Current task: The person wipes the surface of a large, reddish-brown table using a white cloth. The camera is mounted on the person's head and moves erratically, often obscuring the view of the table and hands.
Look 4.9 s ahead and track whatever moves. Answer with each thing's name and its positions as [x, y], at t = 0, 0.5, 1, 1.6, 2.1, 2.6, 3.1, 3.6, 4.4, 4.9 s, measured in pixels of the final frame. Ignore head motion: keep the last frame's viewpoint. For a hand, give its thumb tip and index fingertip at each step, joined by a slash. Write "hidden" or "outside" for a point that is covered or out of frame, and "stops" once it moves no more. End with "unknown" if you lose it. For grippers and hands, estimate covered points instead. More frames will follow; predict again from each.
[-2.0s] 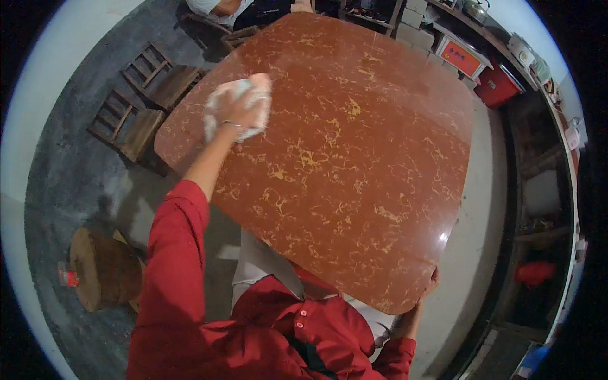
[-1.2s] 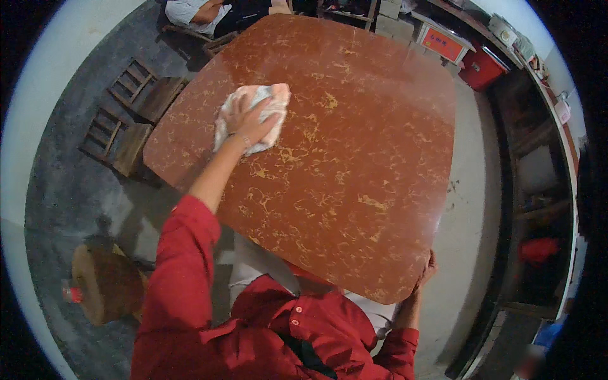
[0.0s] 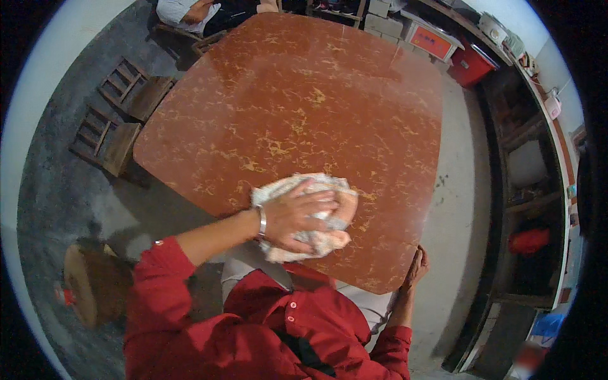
white and orange cloth: [304, 217] [265, 162] [263, 160] [407, 154] [374, 231] [386, 186] [415, 159] [371, 187] [344, 197] [278, 192]
left hand: [309, 248]/[329, 226] [265, 174]/[266, 145] [217, 167]/[212, 147] [260, 192]/[254, 169] [255, 194]/[249, 172] [251, 190]/[245, 171] [253, 190]/[248, 173] [255, 194]/[249, 178] [241, 200]/[235, 173] [232, 191]/[229, 169]
right hand: [421, 250]/[418, 244] [457, 242]/[459, 235] [244, 168]/[251, 137] [392, 159]/[396, 143] [368, 248]/[362, 234] [376, 199]/[379, 183] [407, 159]/[411, 149] [369, 184]/[362, 173] [340, 203]/[332, 179] [261, 220]/[250, 190]

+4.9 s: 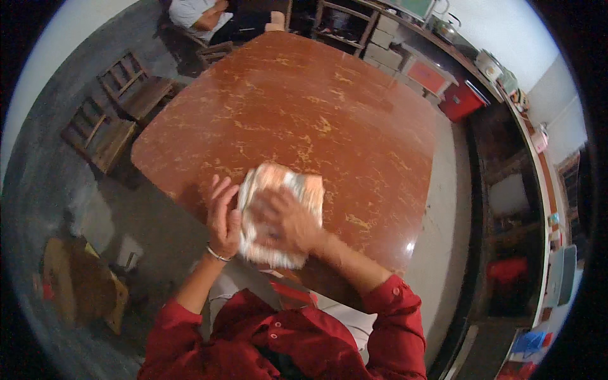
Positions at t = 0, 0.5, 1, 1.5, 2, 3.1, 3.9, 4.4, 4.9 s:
white and orange cloth: [280, 215] [406, 193] [372, 267] [339, 231] [410, 207] [351, 266] [358, 265] [200, 190] [288, 192]
left hand: [238, 209]/[236, 187] [245, 209]/[243, 187] [246, 213]/[242, 190] [246, 208]/[245, 189] [252, 208]/[253, 192] [251, 208]/[251, 193] [380, 299]/[393, 276] [220, 203]/[216, 191] [311, 217]/[311, 192]
right hand: [261, 240]/[253, 210] [395, 193]/[402, 176] [354, 289]/[353, 266] [323, 250]/[318, 230] [402, 211]/[407, 192] [330, 290]/[328, 262] [456, 281]/[456, 268] [418, 272]/[415, 266] [408, 263]/[402, 256]

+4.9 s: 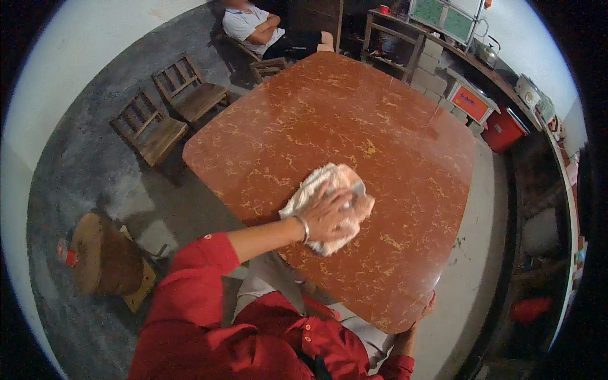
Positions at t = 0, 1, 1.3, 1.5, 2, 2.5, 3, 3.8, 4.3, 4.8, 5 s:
white and orange cloth: [329, 207] [289, 193] [291, 147] [340, 196] [237, 165] [299, 211] [327, 156] [317, 170] [290, 170] [372, 224] [304, 233]
left hand: [347, 233]/[350, 209] [306, 213]/[307, 200] [317, 149]/[305, 128] [359, 220]/[360, 201] [256, 172]/[251, 159] [311, 239]/[315, 221] [351, 167]/[344, 147] [342, 185]/[335, 168] [310, 188]/[307, 174] [385, 250]/[390, 234] [315, 268]/[325, 250]
right hand: [432, 290]/[429, 283] [435, 293]/[425, 286] [436, 292]/[427, 284] [434, 289]/[424, 282] [434, 292]/[423, 287] [434, 289]/[422, 287] [434, 288]/[421, 286] [431, 294]/[419, 289] [431, 295]/[420, 292] [425, 287]/[414, 285] [428, 286]/[417, 284]

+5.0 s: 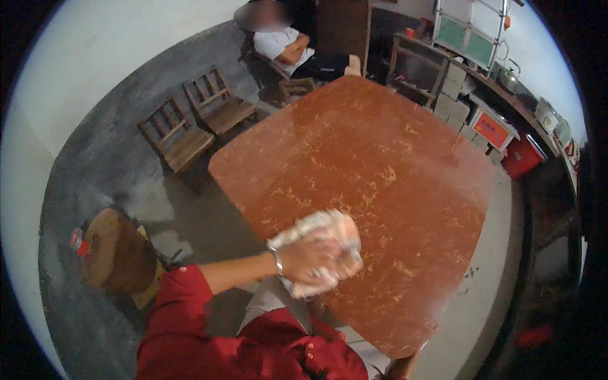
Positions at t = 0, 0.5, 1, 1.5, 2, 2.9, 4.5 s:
white and orange cloth: [318, 253] [298, 188] [316, 218] [318, 219] [312, 223] [301, 216] [399, 187]
red plastic stool: hidden hidden hidden hidden hidden outside [513, 184]
left hand: [326, 287]/[337, 271] [323, 199]/[316, 178] [336, 238]/[334, 220] [333, 240]/[340, 214] [325, 246]/[332, 221] [320, 227]/[316, 198] [407, 178]/[385, 166]
right hand: [435, 312]/[424, 309] [441, 326]/[438, 318] [423, 326]/[416, 321] [398, 340]/[393, 339] [366, 353]/[362, 357] outside [510, 222]/[510, 224]

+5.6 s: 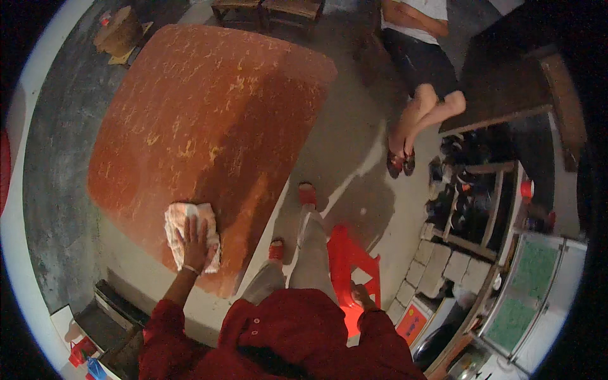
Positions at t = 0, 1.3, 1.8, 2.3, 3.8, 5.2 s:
white and orange cloth: [192, 237] [188, 250] [188, 235] [191, 230] [152, 230] hidden
red plastic stool: [352, 277] [336, 218] hidden hidden hidden hidden
left hand: [213, 243]/[202, 220] [210, 258]/[199, 239] [208, 243]/[197, 223] [209, 231]/[195, 214] [161, 225]/[146, 221] unknown
right hand: [348, 290]/[347, 280] [348, 240]/[346, 235] [344, 221]/[343, 217] [345, 198]/[343, 195] [288, 180]/[286, 177] [288, 188]/[289, 184]

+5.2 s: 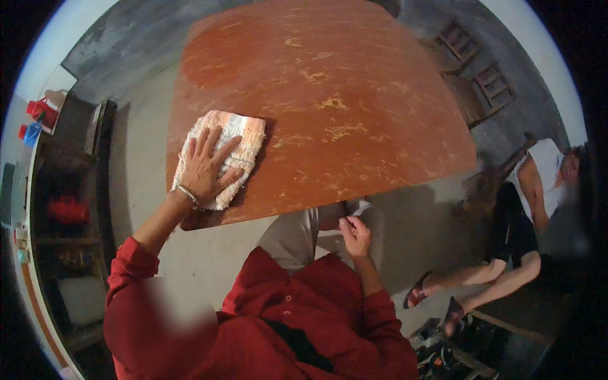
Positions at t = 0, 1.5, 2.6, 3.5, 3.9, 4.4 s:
white and orange cloth: hidden [215, 160] [256, 105] [309, 154] [364, 167] [267, 182]
right hand: [340, 222]/[342, 220] [326, 270]/[326, 261] [243, 107]/[242, 93] [288, 162]/[289, 135] [343, 175]/[346, 148] [245, 194]/[246, 162]

